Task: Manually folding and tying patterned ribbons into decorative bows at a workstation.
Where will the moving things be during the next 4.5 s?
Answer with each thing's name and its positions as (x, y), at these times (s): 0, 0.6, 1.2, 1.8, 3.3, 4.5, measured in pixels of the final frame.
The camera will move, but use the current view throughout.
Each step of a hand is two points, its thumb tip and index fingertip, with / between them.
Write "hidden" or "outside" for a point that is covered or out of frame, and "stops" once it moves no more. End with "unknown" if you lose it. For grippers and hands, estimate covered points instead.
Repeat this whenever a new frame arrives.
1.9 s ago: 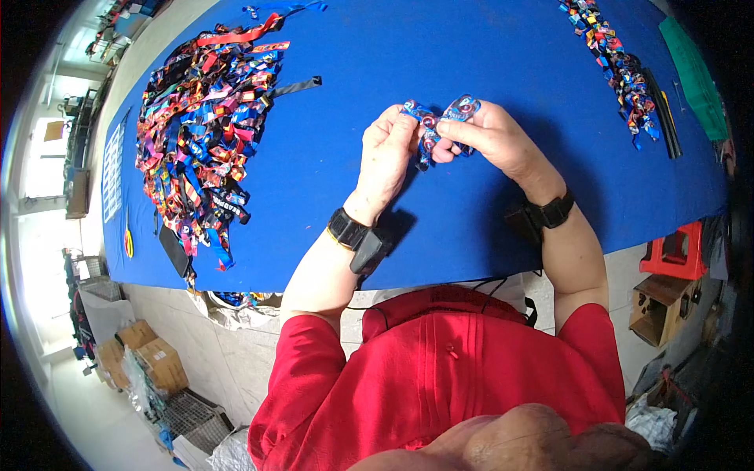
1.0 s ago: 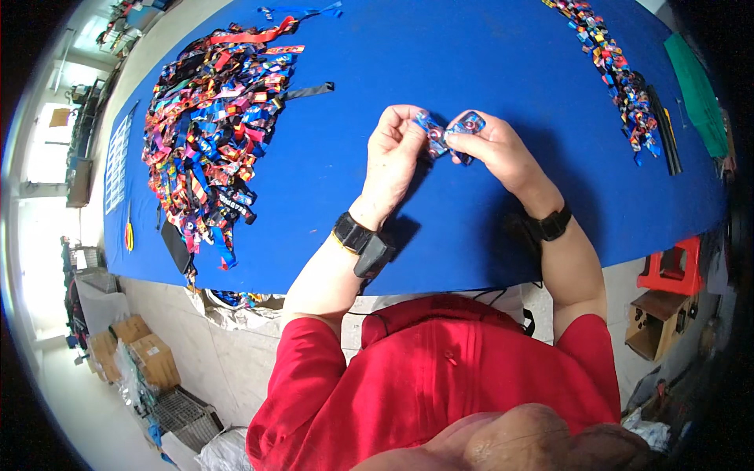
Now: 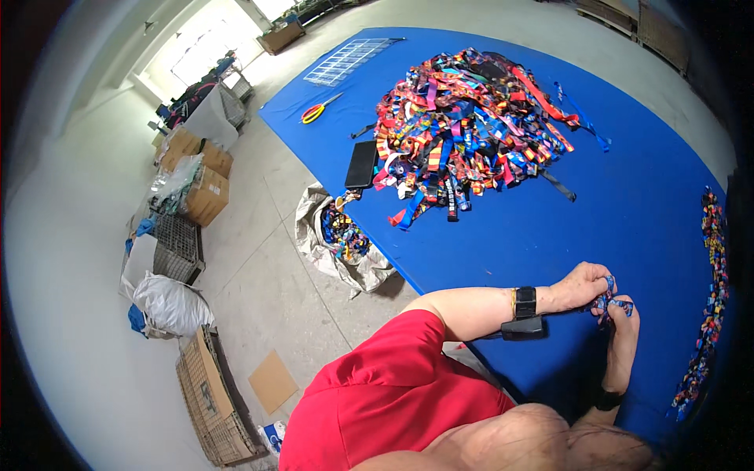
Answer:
left hand: (609, 280)/(611, 290) (615, 293)/(610, 299) (604, 300)/(600, 301) (601, 304)/(597, 305) (601, 287)/(600, 291) (595, 293)/(601, 293)
right hand: (615, 304)/(609, 306) (619, 298)/(614, 300) (619, 296)/(613, 298) (610, 299)/(607, 300) (607, 297)/(614, 287) (606, 306)/(616, 300)

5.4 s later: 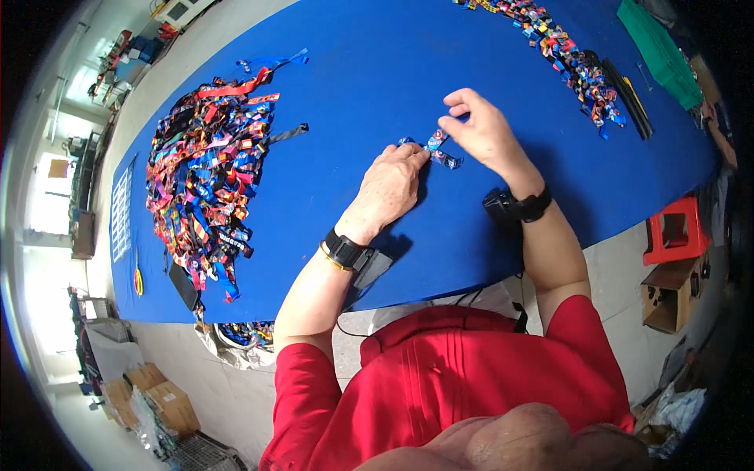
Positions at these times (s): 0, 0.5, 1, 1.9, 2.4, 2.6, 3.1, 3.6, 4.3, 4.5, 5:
left hand: (412, 172)/(427, 153) (418, 163)/(430, 143) (419, 170)/(432, 145) (417, 173)/(429, 144) (417, 171)/(428, 142) (419, 171)/(430, 141) (414, 170)/(421, 155) (406, 179)/(411, 166) (390, 190)/(393, 173) (386, 192)/(392, 174) (392, 170)/(407, 156)
right hand: (444, 122)/(452, 102) (457, 135)/(457, 132) (462, 160)/(459, 158) (463, 160)/(455, 152) (459, 149)/(440, 140) (455, 147)/(438, 139) (450, 152)/(442, 149) (443, 153)/(444, 152) (435, 152)/(437, 153) (440, 151)/(443, 154) (447, 151)/(443, 148)

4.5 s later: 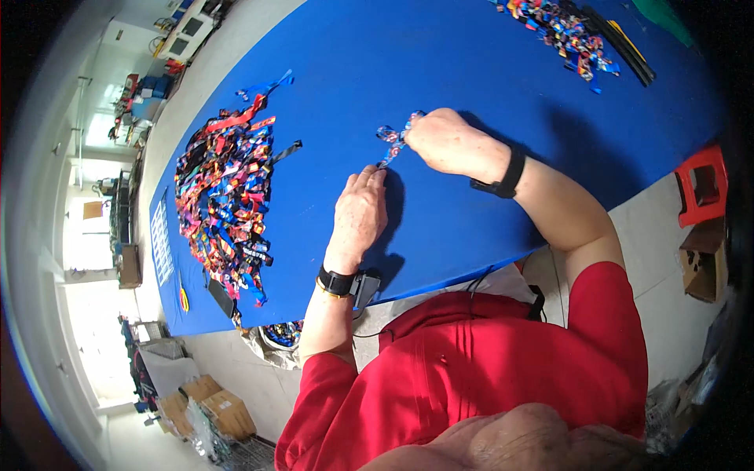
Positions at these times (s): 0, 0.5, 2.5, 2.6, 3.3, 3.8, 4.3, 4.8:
left hand: (377, 191)/(380, 172) (378, 169)/(390, 153) (388, 159)/(399, 144) (386, 158)/(398, 143) (379, 170)/(398, 146) stops

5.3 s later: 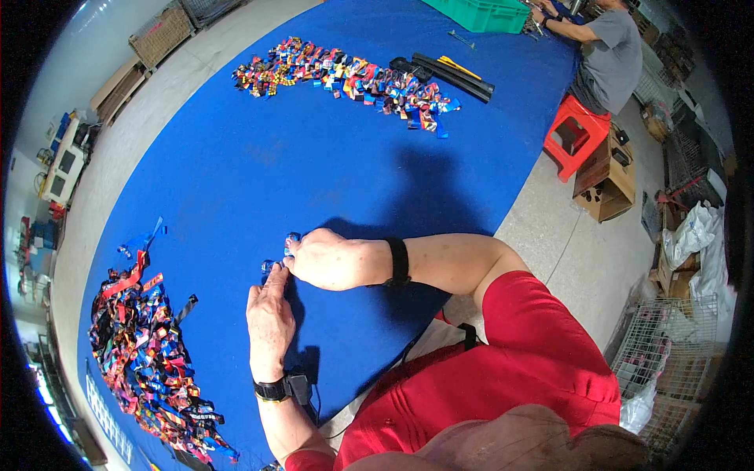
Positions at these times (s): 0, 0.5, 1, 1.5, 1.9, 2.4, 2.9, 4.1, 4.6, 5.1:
right hand: (308, 271)/(297, 255) (302, 262)/(299, 250) (329, 152)/(341, 154) (332, 198)/(350, 198) (326, 209)/(343, 209) (301, 242)/(296, 250) (309, 264)/(307, 267) (304, 250)/(278, 262) (574, 287)/(678, 351) (467, 370)/(490, 419)

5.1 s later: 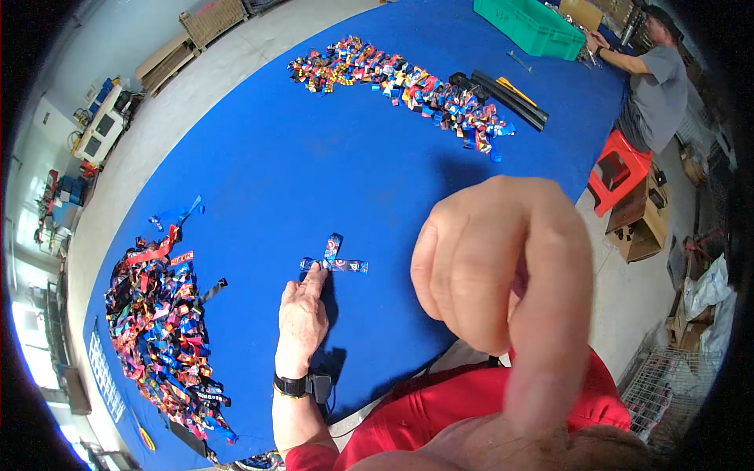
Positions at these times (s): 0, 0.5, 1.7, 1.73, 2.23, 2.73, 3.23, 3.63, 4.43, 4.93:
left hand: (312, 302)/(321, 272) (314, 303)/(325, 273) (320, 294)/(330, 268) (319, 295)/(328, 269) (323, 297)/(334, 270) (325, 297)/(335, 270) (326, 298)/(336, 269) (328, 298)/(338, 269) (326, 301)/(337, 270) (321, 301)/(334, 278)
right hand: (523, 391)/(533, 431) (517, 407)/(513, 429) (353, 253)/(335, 261) (334, 247)/(319, 252) (326, 251)/(327, 245) (327, 255)/(330, 249) (328, 255)/(332, 249) (326, 252)/(332, 246) (338, 258)/(343, 245) (343, 258)/(344, 245)

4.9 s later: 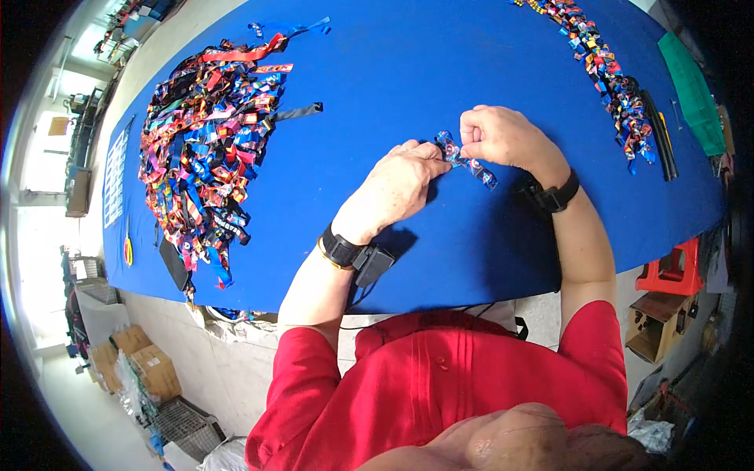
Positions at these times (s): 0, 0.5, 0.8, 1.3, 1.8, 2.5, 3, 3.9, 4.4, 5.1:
blue patterned ribbon bow: (458, 158) (458, 160) (457, 159) (457, 159) (457, 160) (450, 151) (438, 147) (433, 140) (439, 131) (471, 96)
left hand: (422, 180)/(449, 166) (404, 178)/(428, 177) (401, 179)/(423, 180) (399, 183)/(424, 182) (397, 182)/(421, 181) (427, 147)/(418, 145) (432, 155)/(429, 152) (425, 143)/(422, 138) (428, 137)/(429, 136) (405, 133)/(410, 135)
right hand: (468, 152)/(476, 141) (468, 154)/(476, 144) (467, 151)/(474, 143) (468, 152)/(474, 144) (466, 151)/(474, 143) (464, 146)/(472, 139) (450, 144)/(459, 137) (446, 132)/(451, 132) (448, 132)/(452, 131) (486, 93)/(489, 92)

